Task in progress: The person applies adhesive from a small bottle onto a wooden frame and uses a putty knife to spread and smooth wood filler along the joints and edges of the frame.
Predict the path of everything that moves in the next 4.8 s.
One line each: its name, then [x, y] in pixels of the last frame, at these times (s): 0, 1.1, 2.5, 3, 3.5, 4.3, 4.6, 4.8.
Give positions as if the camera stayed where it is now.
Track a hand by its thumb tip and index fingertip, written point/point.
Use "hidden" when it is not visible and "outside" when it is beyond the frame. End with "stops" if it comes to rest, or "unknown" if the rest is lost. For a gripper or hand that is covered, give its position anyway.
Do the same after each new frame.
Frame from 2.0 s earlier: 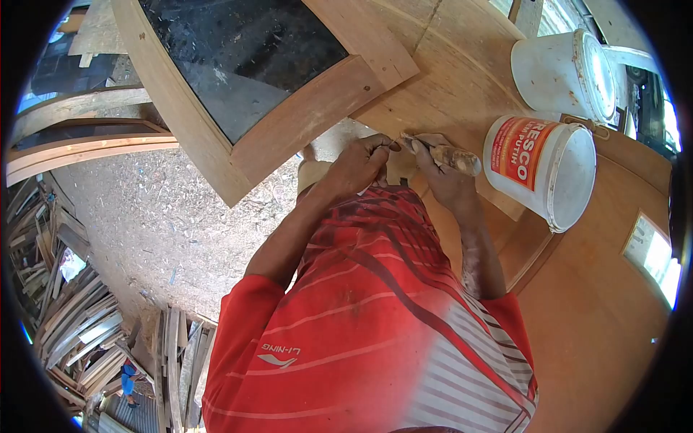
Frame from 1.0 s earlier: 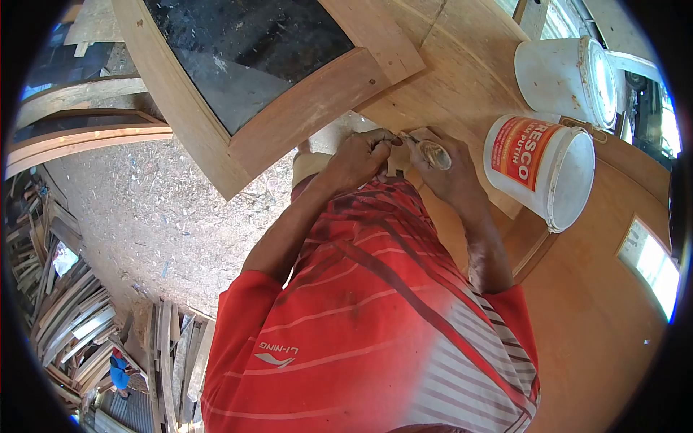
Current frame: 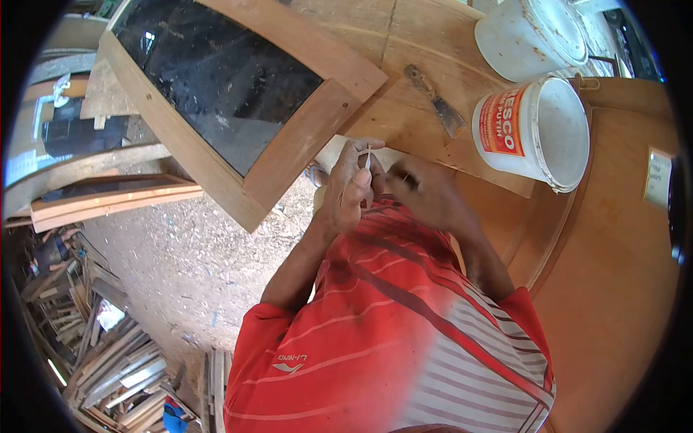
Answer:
putty knife with wooden handle: [434, 100] [427, 95] [406, 154] [407, 153] [398, 149] [415, 97] [419, 82] [419, 82]
small white glue bottle: [366, 171] [347, 177] [355, 166] [355, 166] [355, 165] [359, 176] [312, 186] [301, 204]
left hand: [364, 170]/[380, 146] [362, 172]/[366, 162] [368, 161]/[369, 147] [367, 161]/[370, 149] [366, 160]/[372, 156] [376, 178]/[368, 154] [331, 182]/[315, 138] [320, 202]/[298, 156]
right hand: [395, 183]/[398, 179] [432, 108]/[444, 91] [388, 153]/[385, 141] [388, 154]/[389, 145] [382, 150]/[380, 141] [449, 109]/[459, 104] [355, 190]/[349, 173] [332, 190]/[327, 172]

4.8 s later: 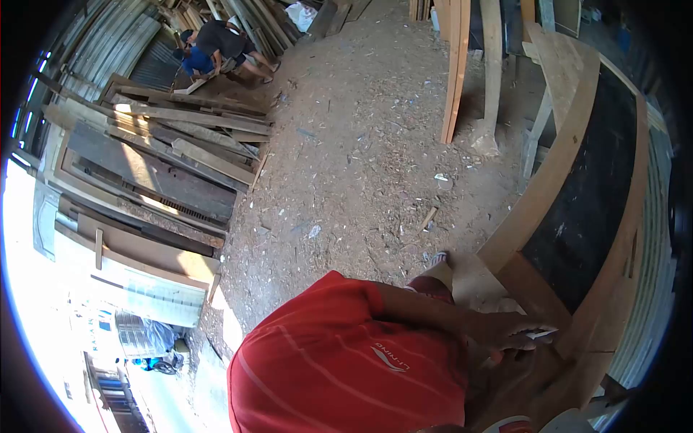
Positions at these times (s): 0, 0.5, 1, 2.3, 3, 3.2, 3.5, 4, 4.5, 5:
putty knife with wooden handle: [555, 378] [555, 378] [555, 378] [555, 378] [555, 378] [555, 378] [555, 378] [555, 378] [558, 377] [557, 393]
small white glue bottle: [534, 336] [573, 388] hidden [569, 390] stops
wooden frame with dark glass pane: [590, 195] [590, 195] [590, 195] [590, 195] [610, 197] [610, 194] [596, 210] [592, 215] [594, 227] [590, 226]
left hand: [532, 348]/[552, 323] [469, 257]/[472, 261] [453, 285]/[455, 285] [473, 219]/[480, 205] [535, 180]/[530, 190] [538, 173]/[533, 182] [543, 176]/[539, 189] [544, 178]/[538, 184] [547, 176]/[539, 182] [543, 176]/[532, 182]
right hand: [516, 338]/[523, 330] [558, 381]/[573, 383] [509, 330]/[528, 327] [512, 357]/[528, 362] [536, 411]/[549, 410] [531, 432]/[559, 432] [519, 431]/[562, 401] [538, 380]/[540, 386] [550, 380]/[560, 381] [555, 396]/[564, 396]

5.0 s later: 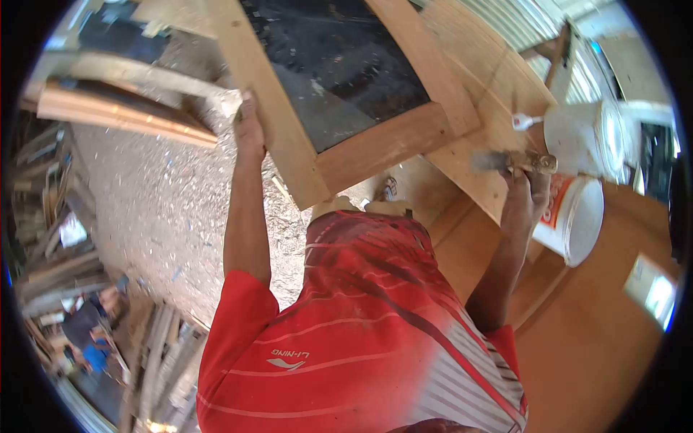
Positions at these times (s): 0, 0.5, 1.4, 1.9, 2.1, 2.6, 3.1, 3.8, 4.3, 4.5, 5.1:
putty knife with wooden handle: [515, 161] [431, 157] [418, 157] [400, 163] [405, 222] [402, 175] [441, 175] [278, 97] [226, 32] [222, 33] [224, 25]
wooden frame with dark glass pane: [325, 49] [300, 31] [283, 50] [301, 59] [309, 54] [314, 48] [317, 48] [274, 10] outside outside outside
left hand: [247, 92]/[256, 98] [251, 91]/[263, 97] [250, 89]/[264, 96] [251, 90]/[261, 99] [251, 91]/[262, 97] [250, 90]/[255, 97] [251, 90]/[256, 98] [256, 95]/[263, 98] [256, 95]/[265, 83] [260, 98]/[268, 85] [259, 98]/[270, 86]
right hand: [519, 168]/[526, 152] [422, 186]/[430, 173] [417, 171]/[421, 169] [398, 196]/[404, 163] [407, 238]/[403, 216] [398, 187]/[394, 188] [438, 187]/[439, 187] [291, 123]/[284, 99] [231, 39]/[232, 31] [227, 44]/[230, 36] [233, 42]/[232, 31]

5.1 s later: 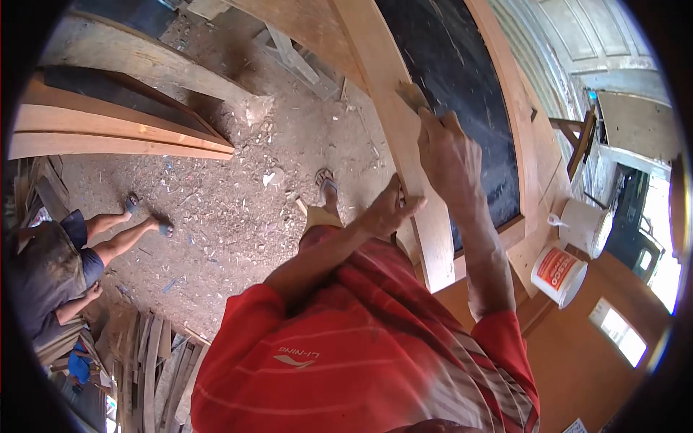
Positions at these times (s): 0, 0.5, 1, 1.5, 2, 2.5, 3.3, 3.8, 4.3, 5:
putty knife with wooden handle: [420, 106] [425, 88] [497, 261] [503, 265] [504, 258] [510, 270] [534, 250] [544, 253] [533, 261] [597, 256]
wooden frame with dark glass pane: [453, 78] [451, 69] [459, 83] [452, 98] [447, 90] [421, 118] [443, 120] [422, 101] [420, 105] [486, 142]
left hand: [421, 200]/[416, 177] [425, 197]/[415, 176] [395, 111]/[384, 112] [400, 144]/[393, 141] [378, 71]/[369, 81] [356, 139]/[350, 135] [369, 126]/[356, 121] [388, 127]/[369, 128] [384, 127]/[361, 127] [579, 268]/[586, 254]
right hand: [428, 140]/[427, 121] [437, 116]/[441, 90] [489, 268]/[493, 267] [493, 274]/[501, 269] [493, 264]/[509, 259] [504, 273]/[513, 267] [532, 254]/[533, 252] [537, 257]/[538, 255] [529, 270]/[530, 268] [595, 248]/[594, 249]

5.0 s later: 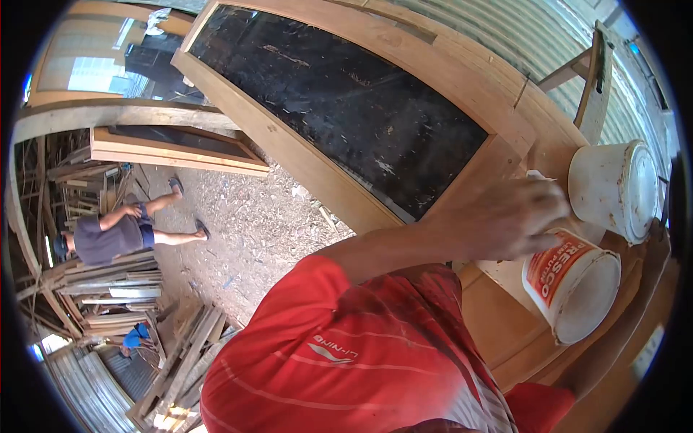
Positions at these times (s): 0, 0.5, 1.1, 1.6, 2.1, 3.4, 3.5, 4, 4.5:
putty knife with wooden handle: [626, 227] hidden [655, 198] hidden hidden hidden hidden [658, 229] [506, 299]
round white bucket lid: [641, 192] [656, 197] [517, 36] [292, 137] [293, 144] [307, 144] [304, 142] [308, 135] [319, 117]
left hand: [552, 248]/[564, 213] [638, 224]/[650, 154] [485, 32]/[475, 17] [267, 165]/[262, 155] [270, 169]/[269, 165] [281, 165]/[283, 162] [285, 169]/[279, 164] [283, 152]/[278, 149] [285, 125]/[284, 123]

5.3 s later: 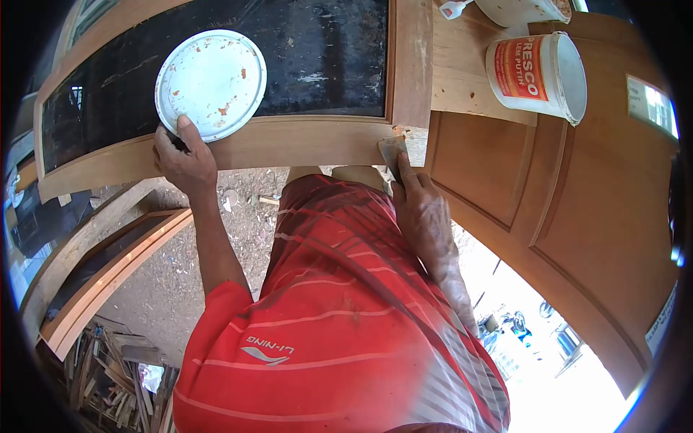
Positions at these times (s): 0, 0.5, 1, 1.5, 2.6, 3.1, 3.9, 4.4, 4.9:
putty knife with wooden handle: [397, 167] [400, 163] [407, 146] [390, 156] [404, 161] [398, 171] [422, 164] [417, 175] [425, 201]
round white bucket lid: [211, 86] [211, 84] [211, 84] [212, 86] [212, 84] [212, 85] [298, 65] stops
left hand: [185, 116]/[174, 117] [186, 118]/[174, 120] [188, 116]/[176, 117] [190, 115]/[177, 117] [188, 119]/[173, 123] [189, 117]/[173, 119] [266, 101]/[248, 83] [266, 102]/[246, 82] [266, 101]/[250, 87]
right hand: [397, 184]/[403, 152] [401, 178]/[408, 151] [405, 167]/[412, 140] [390, 173]/[399, 144] [403, 181]/[409, 152] [394, 185]/[402, 153] [424, 177]/[429, 150] [422, 178]/[408, 188] [421, 207]/[411, 203]

